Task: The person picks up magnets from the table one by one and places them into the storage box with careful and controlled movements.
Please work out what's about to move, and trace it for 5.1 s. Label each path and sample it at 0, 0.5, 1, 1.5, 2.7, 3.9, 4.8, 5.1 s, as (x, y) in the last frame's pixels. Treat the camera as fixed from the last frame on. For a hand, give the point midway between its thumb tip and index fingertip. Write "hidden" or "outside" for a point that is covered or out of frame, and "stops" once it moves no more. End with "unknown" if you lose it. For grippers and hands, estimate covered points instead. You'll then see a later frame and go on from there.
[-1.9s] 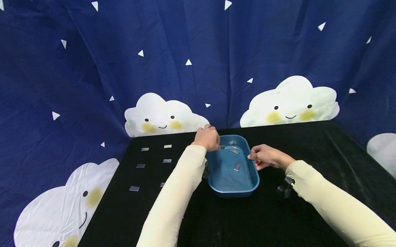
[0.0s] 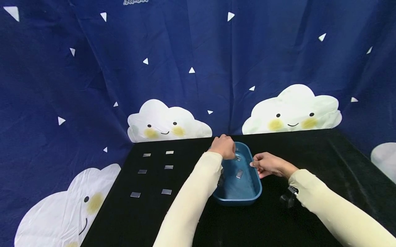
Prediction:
small silver rectangular magnet: (237, 156) (237, 158) (238, 158) (238, 159) (237, 158) (235, 169) stops
left hand: (234, 156) (234, 157) (237, 157) (237, 158) (234, 157) (210, 146) (180, 149) (175, 152)

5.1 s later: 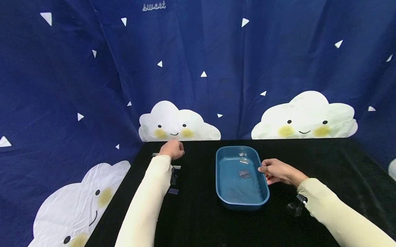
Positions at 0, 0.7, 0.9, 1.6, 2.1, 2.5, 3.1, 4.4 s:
left hand: (184, 153) (171, 158) (172, 156) (177, 152) (180, 155) (180, 155) (180, 154) (176, 155)

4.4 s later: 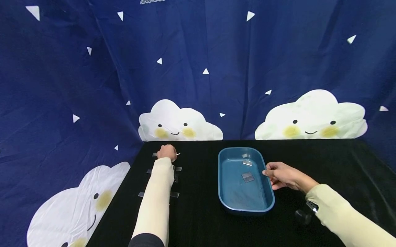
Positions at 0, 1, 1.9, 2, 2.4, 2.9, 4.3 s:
small silver rectangular magnet: (178, 154) (168, 157) (179, 139) (182, 140) (198, 142) (202, 145) (224, 151)
left hand: (177, 155) (166, 159) (183, 146) (186, 146) (200, 146) (202, 146) (223, 151)

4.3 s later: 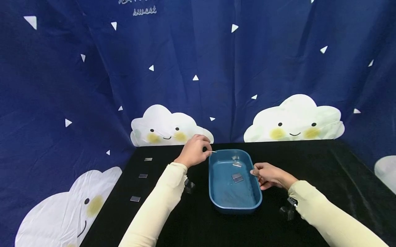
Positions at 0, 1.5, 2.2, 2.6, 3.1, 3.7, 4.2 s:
small silver rectangular magnet: (213, 152) (219, 154) (221, 160) (222, 160) (225, 161) (230, 173) (230, 173)
left hand: (213, 152) (217, 153) (220, 159) (221, 158) (225, 159) (223, 155) (198, 151)

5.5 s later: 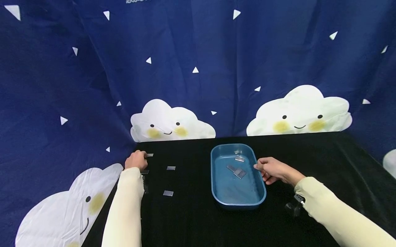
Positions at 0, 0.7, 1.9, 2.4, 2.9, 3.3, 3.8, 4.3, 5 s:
small silver rectangular magnet: (149, 155) (149, 155) (150, 155) (150, 153) (148, 152) (151, 140) (174, 133) (188, 134) (205, 137)

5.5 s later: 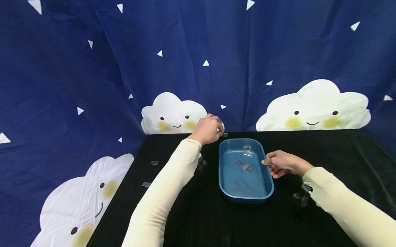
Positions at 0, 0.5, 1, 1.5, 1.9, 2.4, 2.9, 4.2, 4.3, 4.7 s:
small silver rectangular magnet: (225, 134) (234, 137) (239, 142) (241, 143) (245, 145) (245, 146) (243, 157) stops
left hand: (224, 133) (231, 138) (237, 141) (239, 142) (243, 144) (243, 143) (229, 138) (173, 138) (169, 140) (155, 144)

